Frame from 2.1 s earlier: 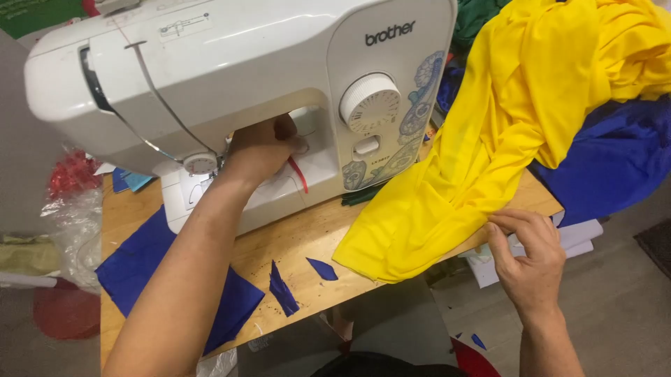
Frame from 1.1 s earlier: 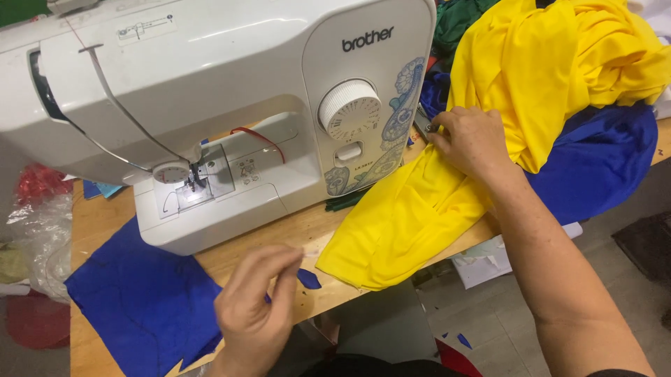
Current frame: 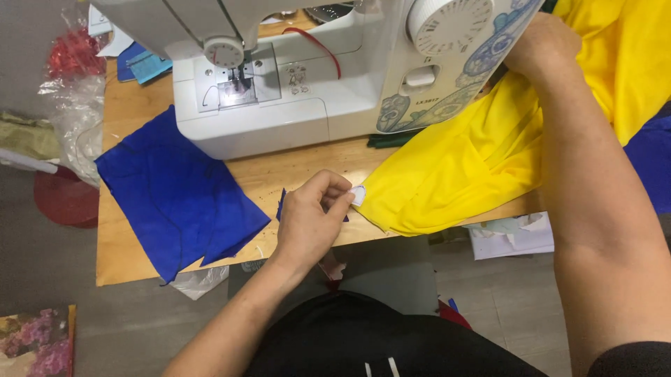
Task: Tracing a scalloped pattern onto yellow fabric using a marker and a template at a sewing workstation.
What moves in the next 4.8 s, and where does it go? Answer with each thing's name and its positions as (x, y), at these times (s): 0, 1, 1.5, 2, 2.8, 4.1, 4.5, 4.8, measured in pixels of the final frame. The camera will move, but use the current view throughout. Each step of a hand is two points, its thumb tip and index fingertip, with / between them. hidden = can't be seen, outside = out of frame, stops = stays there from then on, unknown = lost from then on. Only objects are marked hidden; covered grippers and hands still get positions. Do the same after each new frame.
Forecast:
grey and black marker: hidden (452, 198) (434, 191) (408, 258) (400, 265) (413, 271) stops
black marker cap: hidden (431, 190) (413, 186) (392, 259) (384, 268) (394, 272) stops
yellow fabric: (514, 131) (514, 131) (514, 131) (509, 136) (499, 143) (489, 155) stops
left hand: (351, 194)/(349, 194) (361, 196)/(371, 184) (360, 187)/(370, 176) (349, 186)/(362, 189) (349, 198)/(360, 192) (373, 198)/(366, 191) (370, 196)/(361, 192) (369, 191)/(360, 187)
right hand: (494, 20)/(507, 25) (440, 191)/(428, 187) (428, 192)/(417, 184) (388, 247)/(389, 220) (385, 248)/(385, 226) (404, 248)/(401, 231) stops

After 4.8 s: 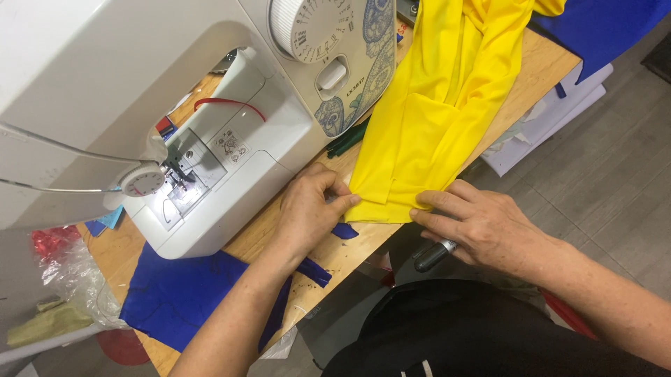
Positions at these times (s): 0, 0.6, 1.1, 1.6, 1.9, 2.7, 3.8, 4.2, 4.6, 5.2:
small white paper template: hidden hidden hidden hidden hidden hidden hidden (328, 208) (324, 208) (372, 206)
grey and black marker: (446, 246) (463, 192) (510, 147) (447, 227) (441, 236) (458, 214) (449, 248) (434, 242) (455, 241) (465, 252)
black marker cap: (429, 258) (443, 195) (487, 153) (429, 238) (425, 248) (443, 222) (435, 262) (417, 253) (439, 254) (449, 265)
yellow fabric: (442, 102) (453, 102) (469, 89) (467, 86) (466, 86) (469, 91) (459, 98) stops
left hand: (359, 202)/(349, 203) (373, 187)/(384, 179) (399, 216)/(405, 169) (393, 187)/(395, 179) (378, 190)/(389, 182) (383, 214)/(398, 202) (336, 215)/(347, 202) (320, 208)/(315, 196) (323, 214)/(320, 199) (366, 204)/(363, 189)
right hand: (426, 233)/(415, 219) (445, 183)/(441, 166) (485, 152)/(479, 125) (426, 210)/(422, 202) (423, 214)/(414, 208) (429, 206)/(427, 193) (418, 233)/(407, 215) (407, 236)/(401, 217) (419, 229)/(417, 210) (429, 238)/(427, 224)

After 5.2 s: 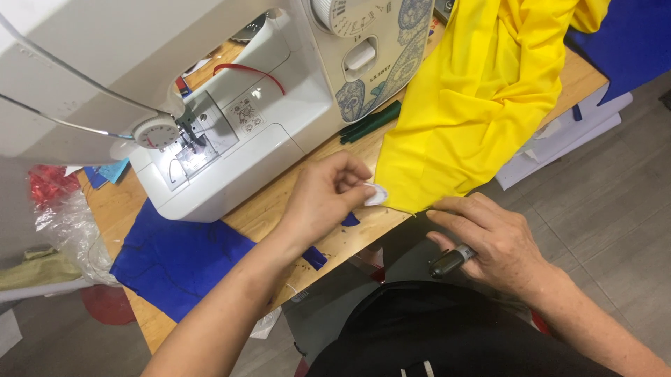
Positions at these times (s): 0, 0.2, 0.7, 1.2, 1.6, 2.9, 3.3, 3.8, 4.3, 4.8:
grey and black marker: (462, 252) (464, 254) (458, 249) (463, 213) (462, 214) (425, 171) (435, 160) (432, 245) (424, 244) (423, 244)
black marker cap: (445, 263) (446, 265) (440, 260) (442, 218) (441, 217) (407, 178) (416, 168) (418, 260) (409, 258) (408, 257)
yellow fabric: (480, 103) (480, 103) (480, 103) (485, 98) (484, 99) (485, 89) (482, 90) (475, 97) (473, 101) (467, 98)
left hand: (371, 192)/(370, 177) (385, 189)/(384, 172) (371, 192)/(371, 176) (394, 190)/(383, 183) (389, 189)/(379, 189) (389, 205)/(387, 206) (381, 204)/(384, 198) (374, 200)/(385, 179) (368, 208)/(379, 176) (358, 227)/(371, 205)
right hand: (429, 234)/(429, 221) (430, 235)/(430, 221) (427, 229)/(424, 216) (437, 195)/(442, 187) (436, 196)/(442, 186) (417, 167)/(401, 155) (425, 157)/(410, 148) (402, 229)/(397, 213) (391, 239)/(387, 211) (392, 242)/(384, 211)

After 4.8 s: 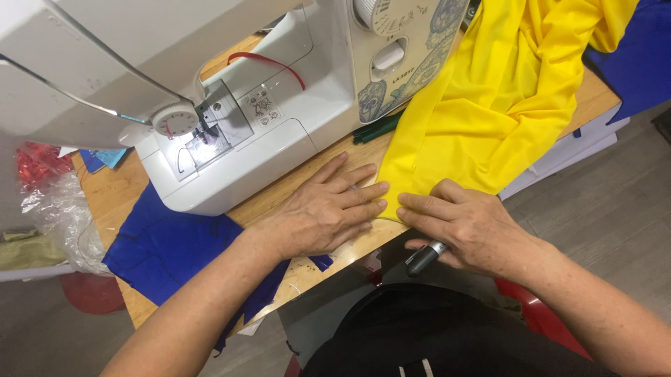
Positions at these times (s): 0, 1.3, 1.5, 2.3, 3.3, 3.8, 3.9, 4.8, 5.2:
grey and black marker: (436, 248) (455, 257) (452, 257) (443, 254) (439, 253) (428, 249) (427, 249) (440, 256) (406, 277)
black marker cap: (420, 261) (438, 269) (435, 270) (426, 265) (421, 262) (410, 256) (409, 256) (412, 230) (379, 280)
left hand: (371, 228)/(384, 206) (380, 198)/(372, 191) (387, 196)/(378, 190) (389, 199)/(383, 189) (376, 198)/(380, 187) (367, 189)/(375, 189) (375, 206)/(381, 201) (412, 247)/(423, 206) (389, 284)/(383, 276)
right hand: (404, 245)/(398, 213) (420, 240)/(423, 218) (417, 241)/(421, 217) (413, 239)/(417, 217) (409, 241)/(410, 214) (405, 244)/(397, 209) (406, 243)/(396, 208) (435, 258)/(412, 275) (401, 294)/(397, 277)

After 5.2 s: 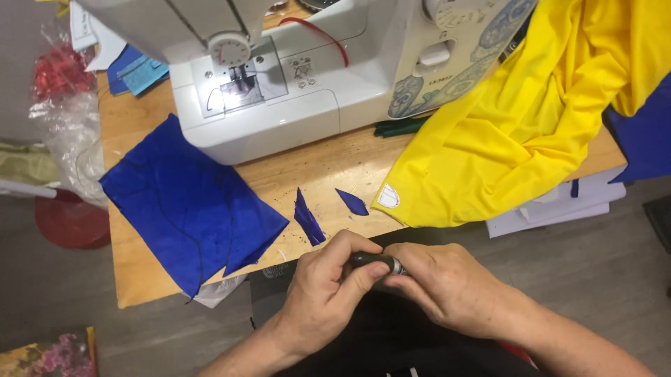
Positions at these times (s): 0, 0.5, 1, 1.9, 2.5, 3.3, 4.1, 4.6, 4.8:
grey and black marker: (398, 266) (420, 288) (407, 249) (417, 276) (470, 177) (456, 175) (439, 184) stops
black marker cap: (372, 262) (392, 291) (379, 251) (343, 198) (326, 172) (321, 165) stops
left hand: (382, 266)/(378, 258) (402, 306)/(394, 276) (390, 258)/(384, 244) (390, 293)/(359, 324) (318, 185)/(317, 159) (404, 239)/(387, 204) stops
right hand: (389, 282)/(387, 267) (416, 307)/(417, 306) (400, 252)/(415, 240) (435, 263)/(438, 262) (477, 191)/(476, 166) (449, 184)/(433, 162) (414, 187)/(410, 175) stops

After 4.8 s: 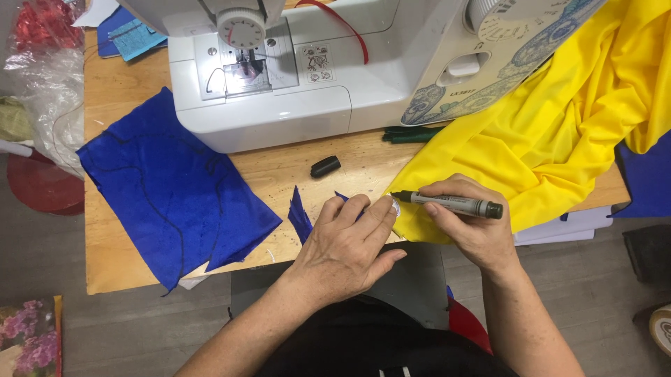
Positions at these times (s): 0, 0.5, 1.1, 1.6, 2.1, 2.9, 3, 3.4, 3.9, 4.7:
grey and black marker: (450, 202) (455, 204) (459, 208) (461, 212) (460, 214) (459, 213) (459, 212) (481, 214) (492, 238) (434, 238)
left hand: (407, 256)/(393, 217) (407, 256)/(393, 217) (405, 255)/(393, 217) (406, 259)/(395, 218) (408, 264)/(392, 226) (408, 270)/(389, 230) (408, 270)/(389, 230) (408, 262)/(386, 233) (378, 205)/(379, 204) (383, 208)/(382, 209)
right hand: (424, 203)/(420, 190) (427, 203)/(424, 192) (434, 204)/(427, 197) (435, 209)/(429, 204) (433, 213)/(428, 207) (433, 212)/(427, 206) (431, 211)/(428, 204) (459, 210)/(454, 203) (465, 231)/(463, 222) (403, 232)/(404, 220)

